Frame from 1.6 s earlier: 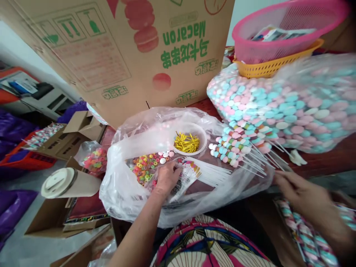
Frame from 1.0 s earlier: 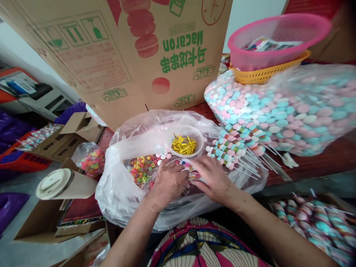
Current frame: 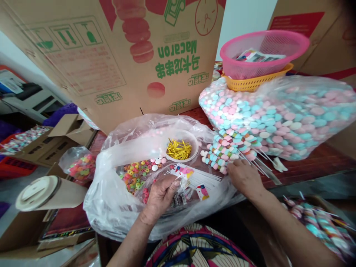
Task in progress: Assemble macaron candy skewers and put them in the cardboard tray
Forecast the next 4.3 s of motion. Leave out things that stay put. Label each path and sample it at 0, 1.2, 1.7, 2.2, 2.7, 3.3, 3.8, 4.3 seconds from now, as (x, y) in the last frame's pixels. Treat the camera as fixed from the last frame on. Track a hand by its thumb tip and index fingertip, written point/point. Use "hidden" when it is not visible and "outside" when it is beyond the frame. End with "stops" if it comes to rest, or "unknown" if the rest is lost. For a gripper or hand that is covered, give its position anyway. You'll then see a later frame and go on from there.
clear printed candy wrapper: (190, 194) (182, 191) (186, 190) (190, 191) (187, 199) (190, 194) (182, 194) (184, 194)
pastel macaron candy skewer: hidden (209, 184) (204, 185) (200, 186) (201, 191) (197, 190) (196, 189) (197, 185)
left hand: (177, 184)/(182, 184) (177, 190)/(178, 193) (194, 203)/(190, 185) (206, 215)/(199, 178) (198, 228)/(189, 213) (205, 216)/(199, 198) (184, 215)/(181, 207) (190, 213)/(189, 203)
right hand: (228, 166)/(227, 169) (241, 180)/(230, 181) (231, 182)/(225, 187) (224, 181)/(224, 186) (229, 178)/(217, 180) (215, 188)/(209, 190) (222, 182)/(215, 185) (220, 179)/(213, 182)

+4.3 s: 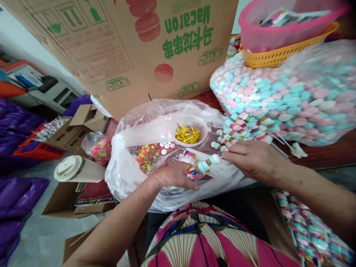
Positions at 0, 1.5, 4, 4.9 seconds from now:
clear printed candy wrapper: (192, 173) (202, 164) (157, 173) (169, 181)
pastel macaron candy skewer: (205, 165) (203, 164) (158, 174) (169, 180)
gold twist tie: hidden hidden (181, 134) (165, 163)
left hand: (198, 189)/(197, 181) (209, 182)/(210, 156) (161, 165)/(165, 170) (170, 166)/(172, 170)
right hand: (229, 159)/(221, 163) (204, 177)/(204, 180) (173, 133)/(175, 132) (171, 164)/(173, 168)

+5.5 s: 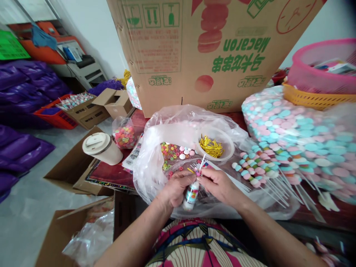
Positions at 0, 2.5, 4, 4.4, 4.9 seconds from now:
clear printed candy wrapper: hidden (206, 181) (224, 186) (224, 176) (229, 178)
left hand: (198, 175)/(196, 180) (205, 177)/(196, 170) (228, 190)/(222, 193) (214, 177)/(217, 179) (220, 177)/(220, 182)
right hand: (196, 177)/(201, 184) (325, 212)/(312, 210) (230, 182)/(235, 195) (272, 189)/(267, 192) (279, 191)/(275, 189)

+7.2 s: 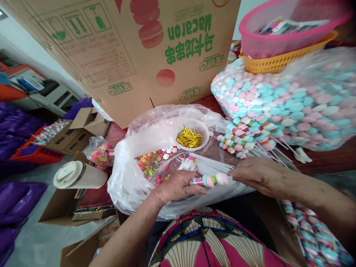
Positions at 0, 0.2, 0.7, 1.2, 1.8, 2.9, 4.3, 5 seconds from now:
clear printed candy wrapper: (196, 181) (202, 186) (201, 184) (199, 180) (198, 177) (191, 181) (200, 184) (202, 179)
pastel macaron candy skewer: (212, 180) (212, 183) (211, 180) (207, 177) (205, 176) (199, 178) (201, 184) (200, 181)
left hand: (209, 192)/(201, 190) (219, 198)/(211, 193) (213, 213)/(206, 202) (211, 200)/(204, 178) (210, 185)/(194, 180) (193, 188)/(194, 180) (210, 199)/(208, 188) (202, 174)/(203, 178)
right hand: (234, 176)/(234, 180) (234, 171)/(230, 178) (240, 164)/(227, 164) (232, 170)/(221, 170) (230, 176)/(221, 178) (222, 169)/(226, 177) (212, 180)/(215, 186) (214, 173)/(211, 176)

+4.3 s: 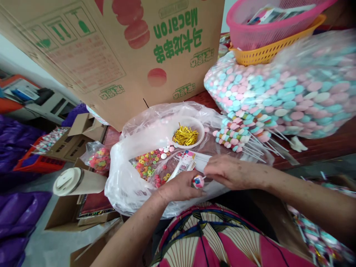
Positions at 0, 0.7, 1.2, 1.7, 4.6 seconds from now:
clear printed candy wrapper: (197, 182) (198, 177) (197, 173) (182, 172) (163, 178)
pastel macaron candy skewer: (198, 182) (196, 179) (193, 176) (178, 175) (163, 178)
left hand: (207, 196)/(205, 184) (198, 171)/(199, 176) (194, 167)/(195, 173) (187, 165)/(190, 159) (165, 164)/(169, 166)
right hand: (207, 177)/(212, 183) (209, 169)/(206, 173) (207, 169)/(204, 173) (197, 159)/(190, 153) (169, 143)/(173, 145)

